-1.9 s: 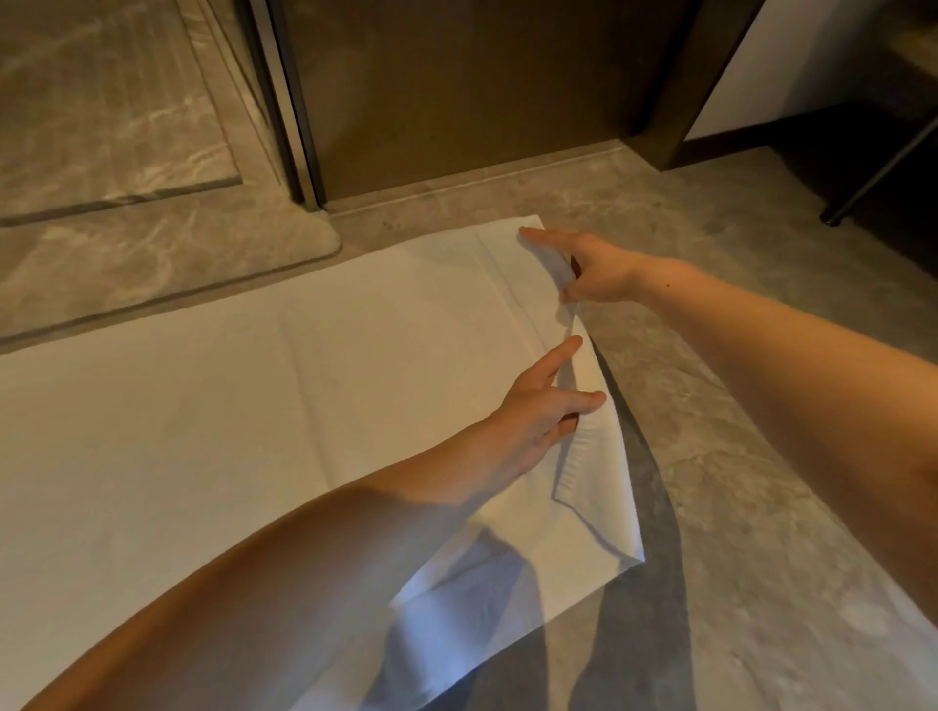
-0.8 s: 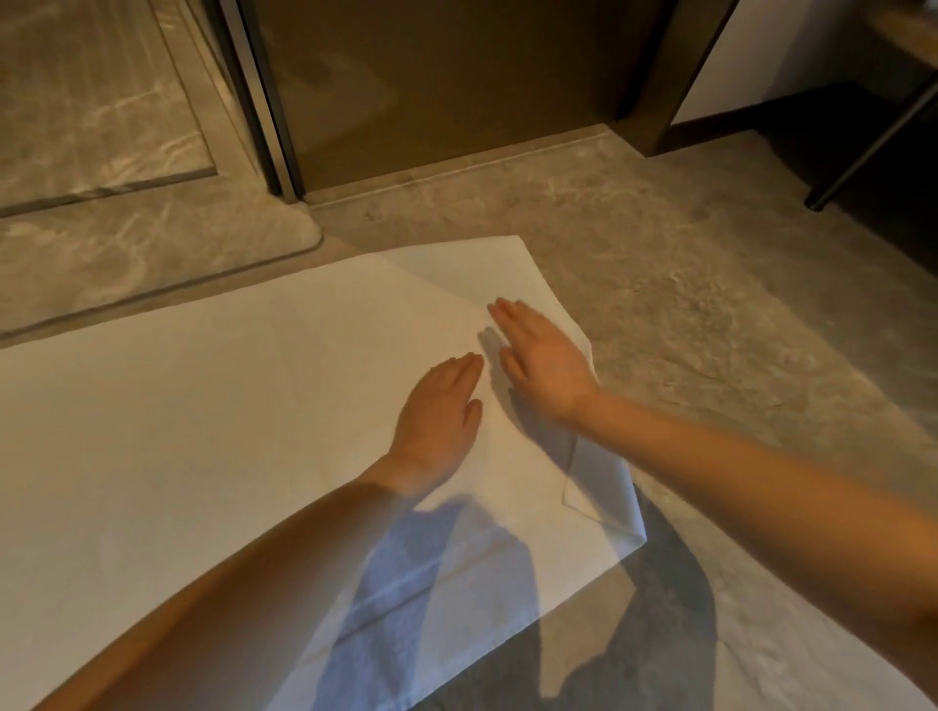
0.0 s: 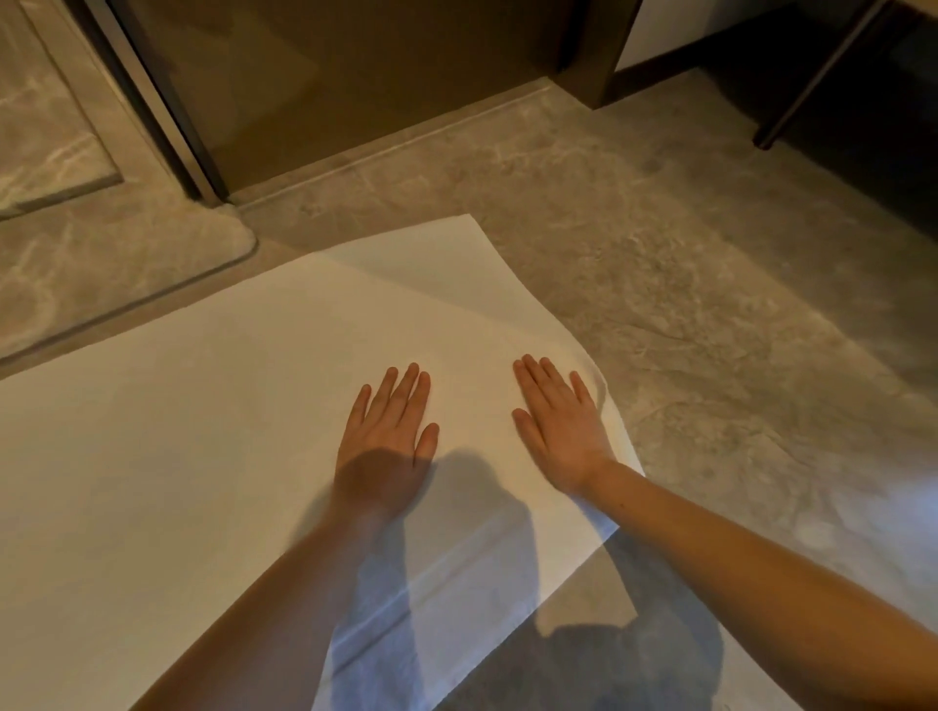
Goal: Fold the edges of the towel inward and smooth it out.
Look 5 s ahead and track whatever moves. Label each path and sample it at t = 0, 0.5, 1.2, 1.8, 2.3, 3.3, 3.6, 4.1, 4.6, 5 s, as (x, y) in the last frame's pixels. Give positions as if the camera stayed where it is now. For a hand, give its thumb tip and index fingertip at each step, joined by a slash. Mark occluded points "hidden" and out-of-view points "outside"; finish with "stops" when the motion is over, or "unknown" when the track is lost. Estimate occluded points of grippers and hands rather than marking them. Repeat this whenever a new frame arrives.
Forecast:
white towel: (264, 484) (264, 484) (264, 484) (287, 484) (276, 486) (309, 481) stops
left hand: (425, 424)/(421, 378) (426, 426)/(421, 377) (428, 261)/(420, 221) (407, 243)/(411, 231) (418, 254)/(416, 237) (307, 423)/(309, 370) (167, 510)/(151, 448) outside outside outside
right hand: (521, 408)/(522, 363) (479, 396)/(482, 352) (481, 393)/(482, 346) (480, 395)/(481, 348) (480, 395)/(480, 347) (481, 393)/(480, 349) (474, 393)/(477, 350) (60, 453)/(46, 399) outside outside

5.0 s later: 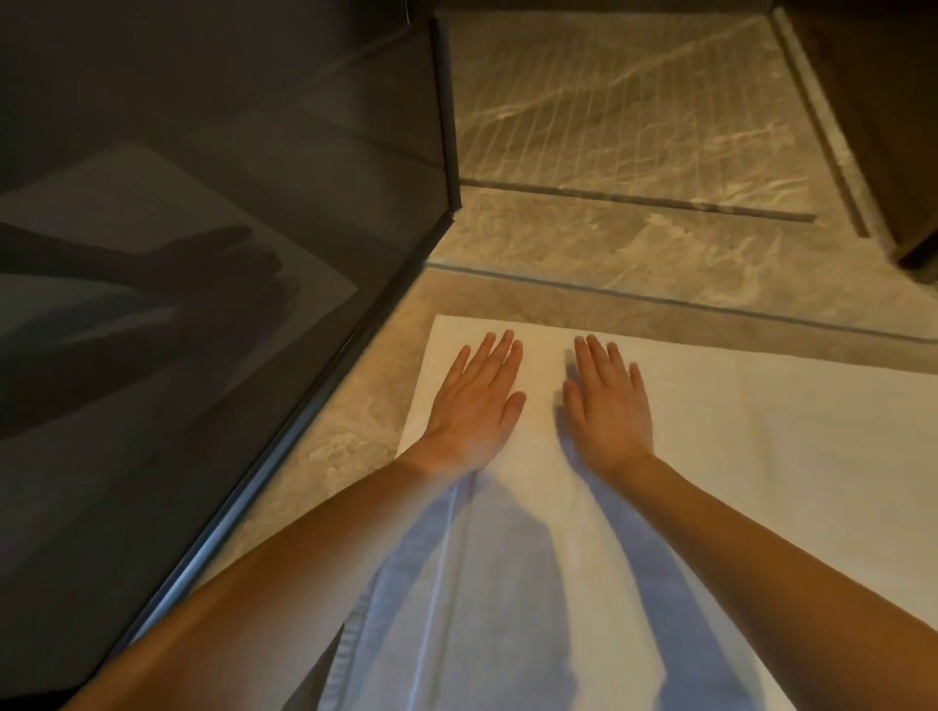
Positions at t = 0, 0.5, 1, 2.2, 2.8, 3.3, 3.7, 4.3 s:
left hand: (517, 386)/(514, 338) (511, 357)/(512, 319) (466, 359)/(458, 321) (478, 427)/(470, 380) (450, 511)/(449, 454) (512, 625)/(515, 556) (454, 642)/(450, 565) outside/(489, 626)
right hand: (571, 380)/(581, 340) (604, 367)/(617, 331) (652, 375)/(667, 338) (676, 447)/(691, 403) (650, 524)/(657, 467) (555, 584)/(566, 517) (635, 659)/(647, 582) outside/(569, 631)

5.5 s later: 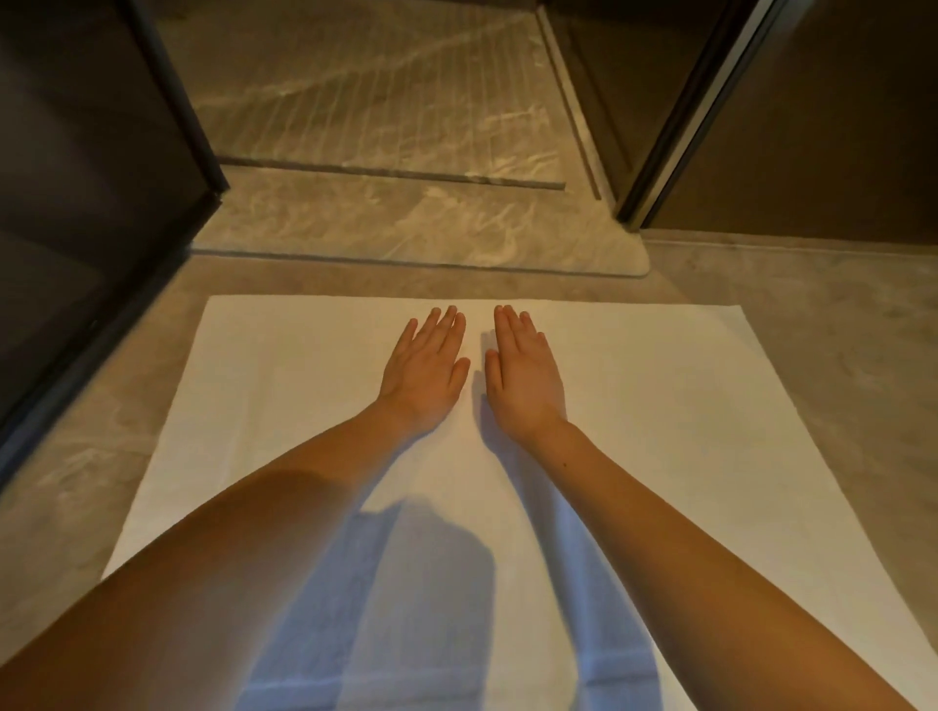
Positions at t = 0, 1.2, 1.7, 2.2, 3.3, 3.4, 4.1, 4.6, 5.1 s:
left hand: (462, 357)/(456, 316) (457, 369)/(452, 331) (459, 369)/(454, 330) (459, 369)/(453, 329) (479, 481)/(485, 434) (476, 480)/(483, 432) (488, 506)/(481, 453) (487, 596)/(484, 534) (505, 596)/(495, 521)
right hand: (496, 347)/(504, 306) (575, 321)/(588, 293) (510, 404)/(520, 365) (644, 432)/(654, 393) (641, 421)/(656, 384) (597, 426)/(608, 384) (706, 515)/(714, 470) (508, 616)/(519, 550) (731, 612)/(735, 549)

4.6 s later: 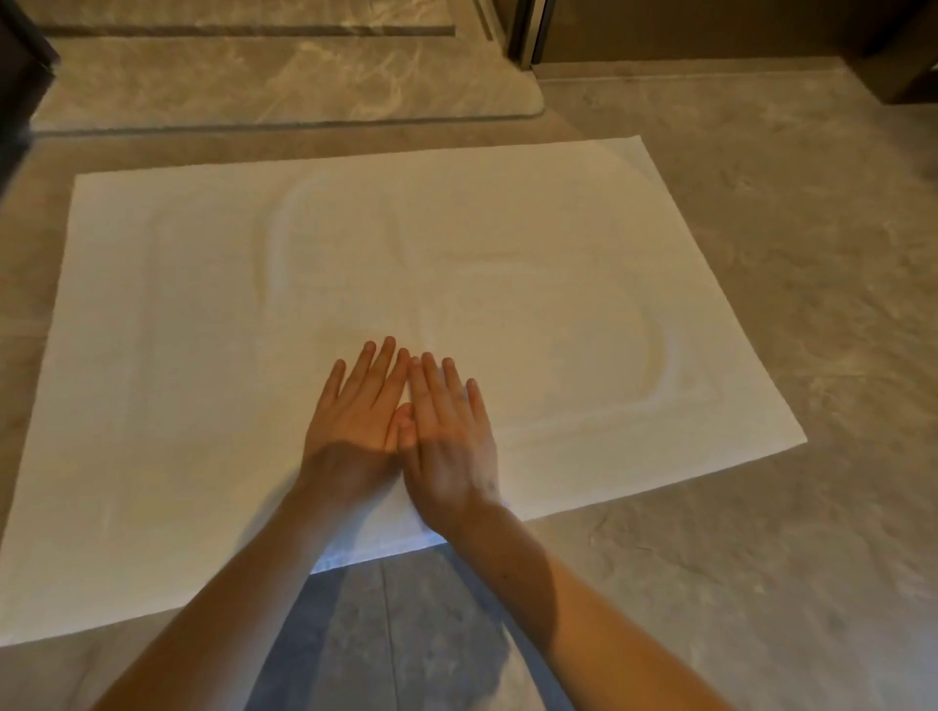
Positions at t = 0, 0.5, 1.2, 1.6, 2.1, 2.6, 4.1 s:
left hand: (399, 405)/(395, 361) (411, 397)/(400, 346) (590, 357)/(583, 318) (512, 259)/(501, 216) (503, 260)/(493, 220) (527, 244)/(522, 199) (535, 235)/(526, 196)
right hand: (413, 410)/(419, 360) (606, 380)/(614, 336) (718, 363)/(735, 330) (566, 261)/(574, 224) (652, 272)/(665, 238) (610, 245)/(621, 213) (566, 222)/(569, 192)

